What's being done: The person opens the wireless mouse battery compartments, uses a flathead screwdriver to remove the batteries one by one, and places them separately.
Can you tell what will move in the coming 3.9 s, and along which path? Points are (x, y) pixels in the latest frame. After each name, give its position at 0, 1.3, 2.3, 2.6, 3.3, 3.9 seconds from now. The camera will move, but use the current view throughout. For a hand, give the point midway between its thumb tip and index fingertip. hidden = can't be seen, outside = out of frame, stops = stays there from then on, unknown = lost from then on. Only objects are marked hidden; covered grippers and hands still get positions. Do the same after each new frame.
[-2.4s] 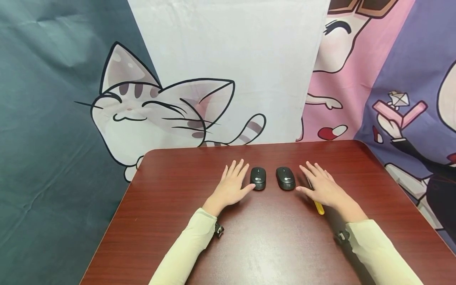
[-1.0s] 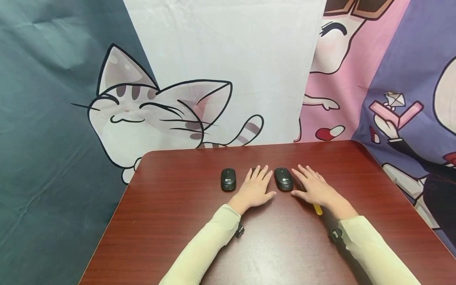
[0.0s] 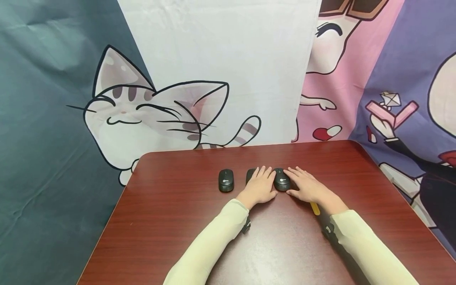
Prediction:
black wireless mouse: (281, 180) (284, 172) (273, 179) (272, 184) (266, 198) (264, 205)
left hand: (276, 182) (281, 173) (270, 175) (268, 177) (263, 186) (259, 192)
right hand: (286, 182) (289, 173) (278, 179) (277, 182) (271, 191) (267, 197)

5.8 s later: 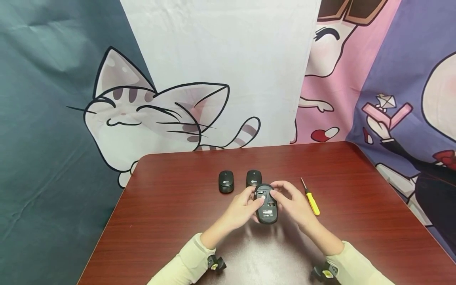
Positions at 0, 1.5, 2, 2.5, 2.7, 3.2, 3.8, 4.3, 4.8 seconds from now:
black wireless mouse: (266, 203) (265, 206) (265, 208) (265, 208) (265, 208) (264, 209) stops
black battery cover: (266, 188) (270, 175) (272, 169) (273, 167) (273, 167) (274, 169) (275, 174) stops
left hand: (264, 197) (263, 199) (263, 200) (262, 201) (262, 202) (262, 202) (261, 206) stops
right hand: (271, 190) (272, 182) (274, 174) (276, 171) (276, 171) (276, 171) (279, 174) stops

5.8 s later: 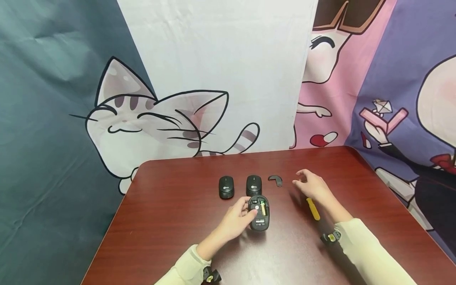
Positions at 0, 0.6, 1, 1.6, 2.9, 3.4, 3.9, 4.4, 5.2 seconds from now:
yellow-handled screwdriver: (311, 203) (311, 203) (312, 205) (311, 204) (313, 205) (318, 204) (327, 197) (324, 188) (335, 196)
right hand: (296, 179) (307, 195) (311, 201) (312, 208) (312, 209) (317, 205) (324, 192) (325, 181) (325, 175)

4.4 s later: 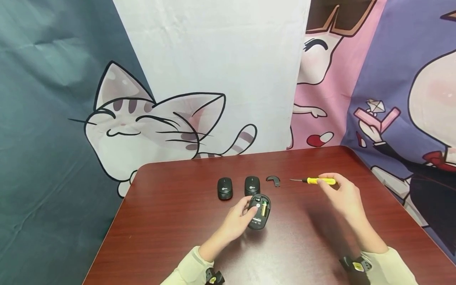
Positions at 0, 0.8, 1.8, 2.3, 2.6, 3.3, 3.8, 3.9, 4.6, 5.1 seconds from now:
black wireless mouse: (259, 211) (257, 208) (257, 204) (257, 200) (258, 198) stops
yellow-handled screwdriver: (313, 180) (314, 180) (303, 182) (298, 187) (298, 188) (296, 191) (296, 193) (295, 194) (293, 197) (291, 197)
gold and green battery: (264, 208) (263, 207) (263, 204) (264, 201) stops
left hand: (257, 204) (256, 200) (256, 197) (254, 197) (253, 195) stops
right hand: (321, 179) (320, 172) (308, 180) (302, 183) (302, 186) (301, 190) (301, 192) (301, 193) (294, 195) (292, 195)

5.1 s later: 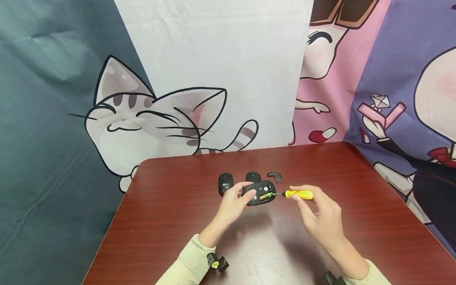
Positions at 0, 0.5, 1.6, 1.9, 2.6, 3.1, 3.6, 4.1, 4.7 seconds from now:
yellow-handled screwdriver: (293, 194) (298, 190) (283, 203) (287, 198) (295, 191) (295, 191) (293, 192) (286, 195) (301, 187)
right hand: (294, 192) (304, 188) (281, 203) (287, 197) (302, 189) (303, 189) (301, 189) (296, 191) (308, 186)

